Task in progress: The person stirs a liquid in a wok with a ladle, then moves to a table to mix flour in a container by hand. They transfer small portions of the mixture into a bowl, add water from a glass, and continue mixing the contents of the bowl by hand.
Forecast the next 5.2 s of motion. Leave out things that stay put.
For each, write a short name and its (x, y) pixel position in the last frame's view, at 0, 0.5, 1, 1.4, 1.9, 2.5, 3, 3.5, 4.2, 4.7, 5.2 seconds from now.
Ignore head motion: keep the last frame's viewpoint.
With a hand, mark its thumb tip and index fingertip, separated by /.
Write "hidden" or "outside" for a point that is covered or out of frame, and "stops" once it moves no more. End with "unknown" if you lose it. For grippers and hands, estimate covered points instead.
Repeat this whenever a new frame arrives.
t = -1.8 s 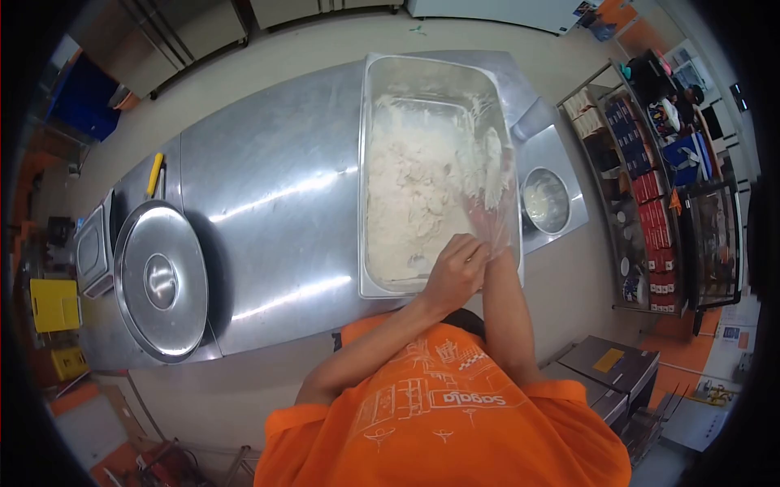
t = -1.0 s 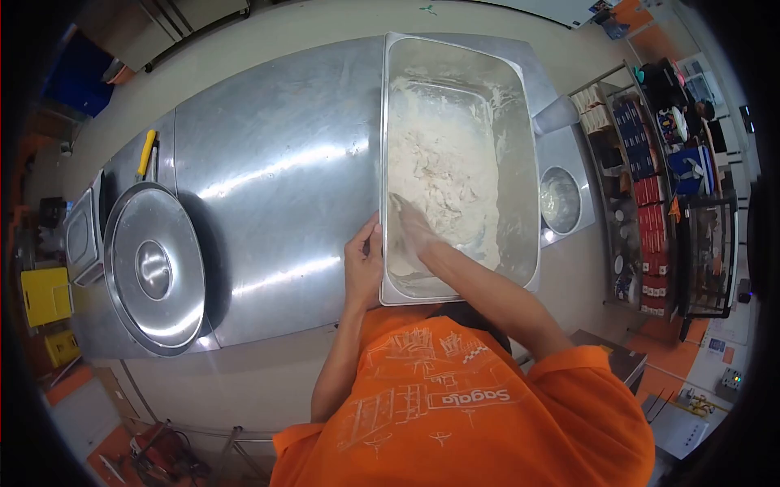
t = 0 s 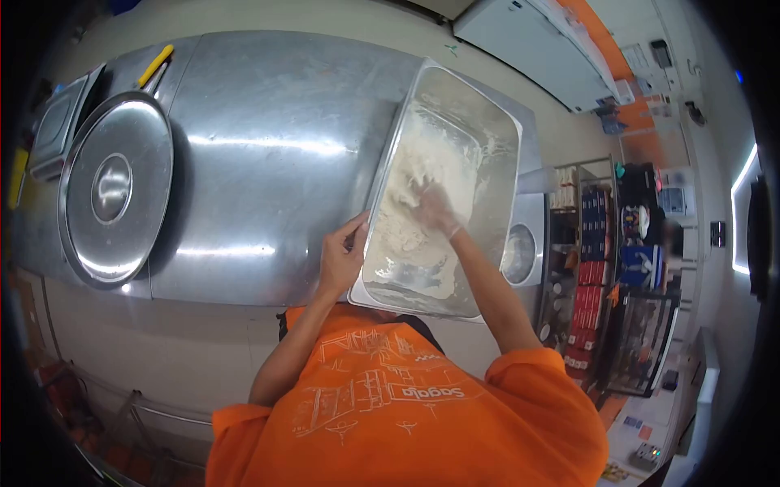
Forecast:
white flour mixture: (420, 201) (429, 209) (427, 216) (426, 212) (427, 208) (431, 206) (442, 210) (428, 206) (432, 208) (427, 212) (425, 204)
right hand: (402, 203)/(411, 171) (398, 244)/(410, 203) (464, 216)/(467, 189) (471, 208)/(472, 185) (479, 205)/(478, 189) (407, 240)/(412, 207) (473, 217)/(483, 178) (488, 205)/(492, 176) (524, 194)/(527, 165) (535, 181)/(533, 172) (402, 228)/(422, 200)

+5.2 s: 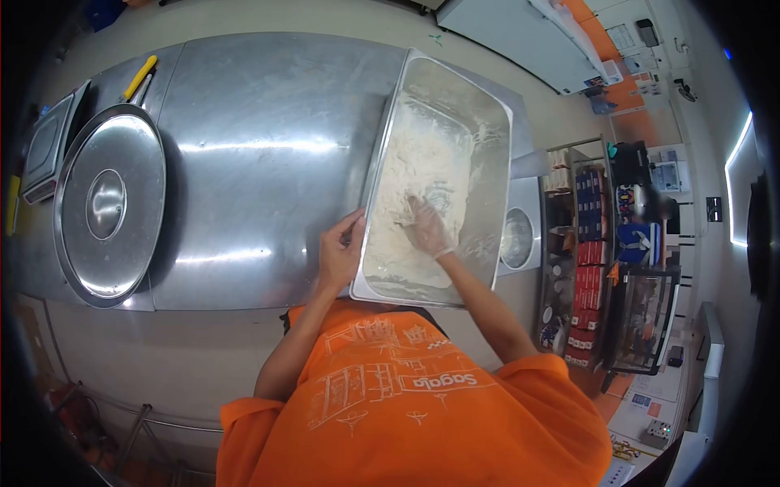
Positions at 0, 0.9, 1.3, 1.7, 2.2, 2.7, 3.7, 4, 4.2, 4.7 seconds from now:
white flour mixture: (420, 195) (418, 204) (419, 203) (422, 197) (421, 191) (419, 199) (440, 196) (430, 196) (423, 215) (410, 218)
left hand: (364, 217)/(365, 208) (363, 216)/(365, 208) (362, 217)/(365, 207) (360, 220)/(361, 212) (367, 229)/(362, 221) (370, 234)/(363, 226) (368, 222)/(368, 209) (363, 229)/(364, 213) (374, 227)/(375, 216) (366, 221)/(366, 217)
right hand: (399, 220)/(417, 191) (479, 192)/(473, 173) (486, 183)/(486, 156) (482, 198)/(473, 164) (377, 163)/(385, 140) (391, 250)/(391, 214) (434, 189)/(433, 168) (402, 238)/(395, 212) (438, 262)/(431, 240) (422, 238)/(420, 223)

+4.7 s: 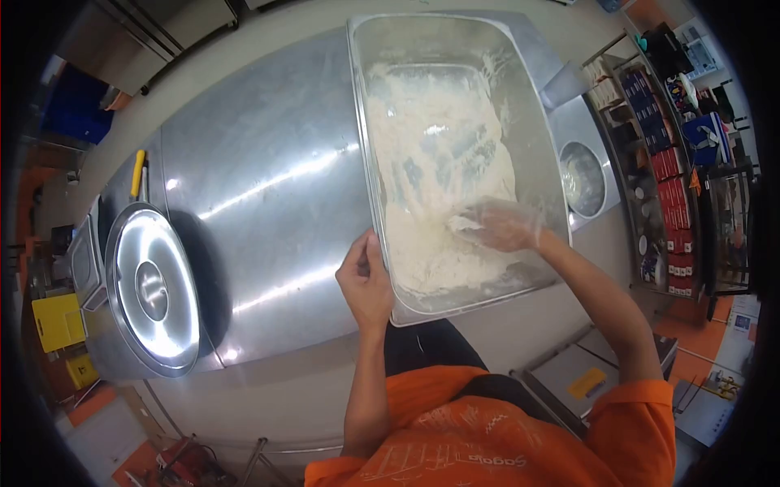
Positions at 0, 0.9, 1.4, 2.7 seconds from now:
white flour mixture: (441, 201) (438, 194) (439, 195) (446, 184)
right hand: (462, 222)/(456, 202) (455, 247)/(442, 233) (429, 225)/(433, 188) (495, 179)/(492, 148)

